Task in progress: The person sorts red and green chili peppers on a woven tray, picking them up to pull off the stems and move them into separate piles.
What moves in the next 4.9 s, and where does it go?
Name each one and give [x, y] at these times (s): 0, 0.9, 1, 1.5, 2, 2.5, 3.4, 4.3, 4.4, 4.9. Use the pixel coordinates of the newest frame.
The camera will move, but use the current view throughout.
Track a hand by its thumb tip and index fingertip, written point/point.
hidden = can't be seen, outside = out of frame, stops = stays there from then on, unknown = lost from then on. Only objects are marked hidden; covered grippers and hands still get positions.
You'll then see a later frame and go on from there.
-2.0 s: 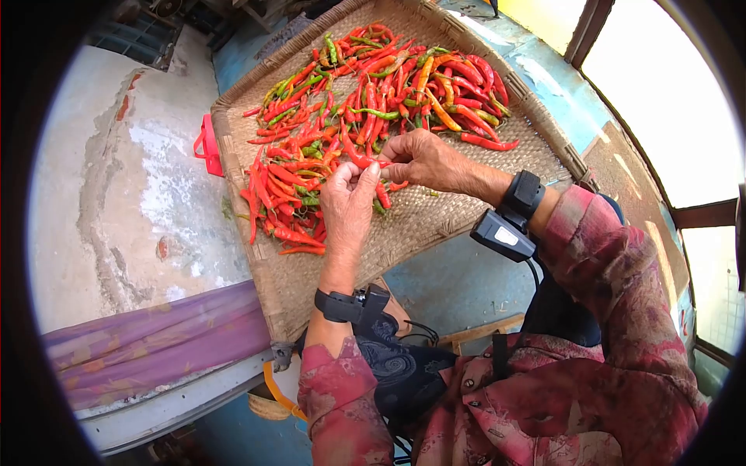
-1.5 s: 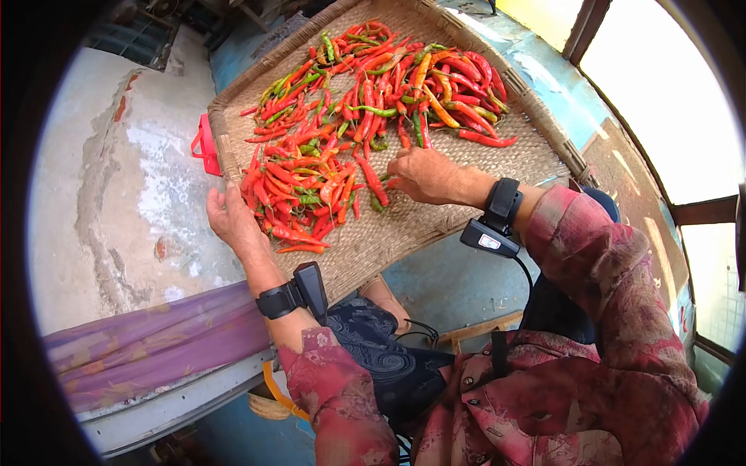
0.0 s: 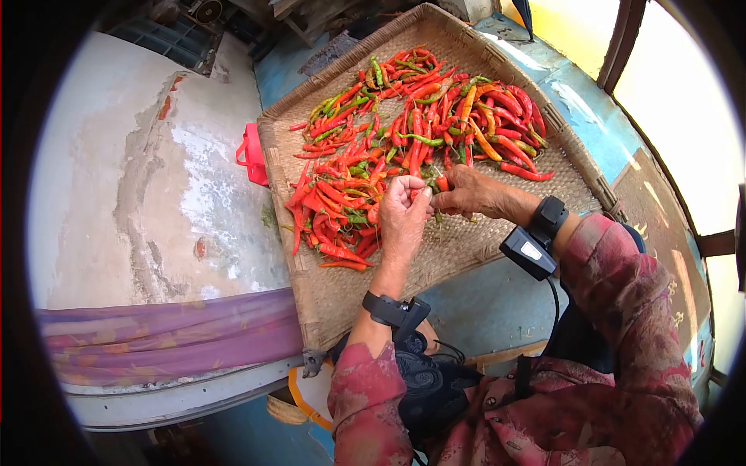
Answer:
long curved red chili: [527, 175] [527, 175] [527, 175] [527, 175] [527, 175] [507, 168] [454, 189] [453, 210] [451, 205] [428, 184]
orange-red chili: [443, 185] [442, 174] [442, 174] [439, 186] [443, 183] [451, 171] hidden hidden hidden hidden
straight red chili: [375, 213] [375, 217] [375, 217] [316, 181] hidden hidden hidden hidden hidden hidden
left hand: [429, 189]/[422, 185] [428, 193]/[423, 185] [420, 194]/[416, 186] [324, 174]/[308, 168] [443, 208]/[438, 196] [302, 193]/[289, 186] [451, 190]/[446, 194] [334, 172]/[319, 171] [369, 172]/[357, 165] [439, 191]/[439, 196]
right hand: [434, 209]/[448, 209] [419, 183]/[432, 197] [421, 178]/[433, 193] [427, 201]/[427, 191] [438, 191]/[447, 209] [513, 166]/[518, 158] [462, 206]/[455, 179] [440, 200]/[444, 195] [437, 194]/[444, 192] [429, 177]/[434, 186]

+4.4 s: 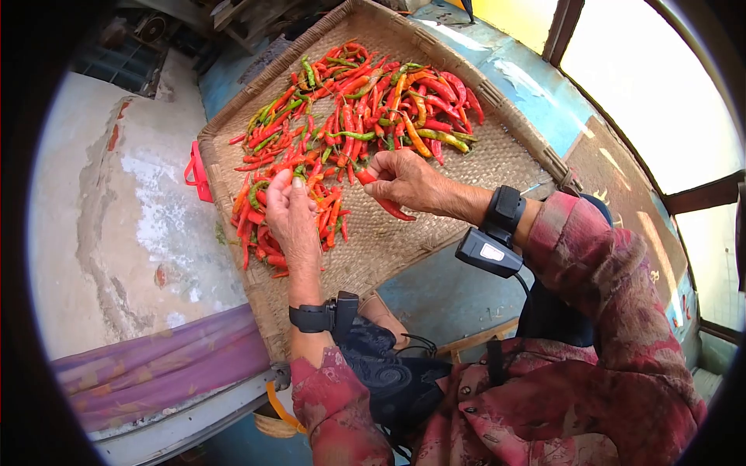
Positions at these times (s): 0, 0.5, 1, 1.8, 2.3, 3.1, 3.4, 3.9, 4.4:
long curved red chili: [384, 199] [357, 180] hidden hidden hidden hidden hidden hidden hidden
thick green chili: hidden hidden hidden hidden [360, 175] [393, 193] [379, 196] [373, 185] [362, 173]
left hand: [297, 178]/[287, 172] [370, 186]/[373, 191] [258, 186]/[251, 186] [270, 189]/[253, 179] [310, 182]/[291, 174] [389, 193]/[383, 184] [353, 177]/[359, 178] [238, 199]/[238, 195] [376, 187]/[360, 178]
right hand: [368, 190]/[376, 186] [358, 173]/[366, 181] [371, 173]/[378, 175] [324, 165]/[325, 140] [390, 186]/[390, 183] [386, 173]/[376, 170] [381, 159]/[367, 149] [376, 144]/[372, 140] [363, 136]/[361, 138]

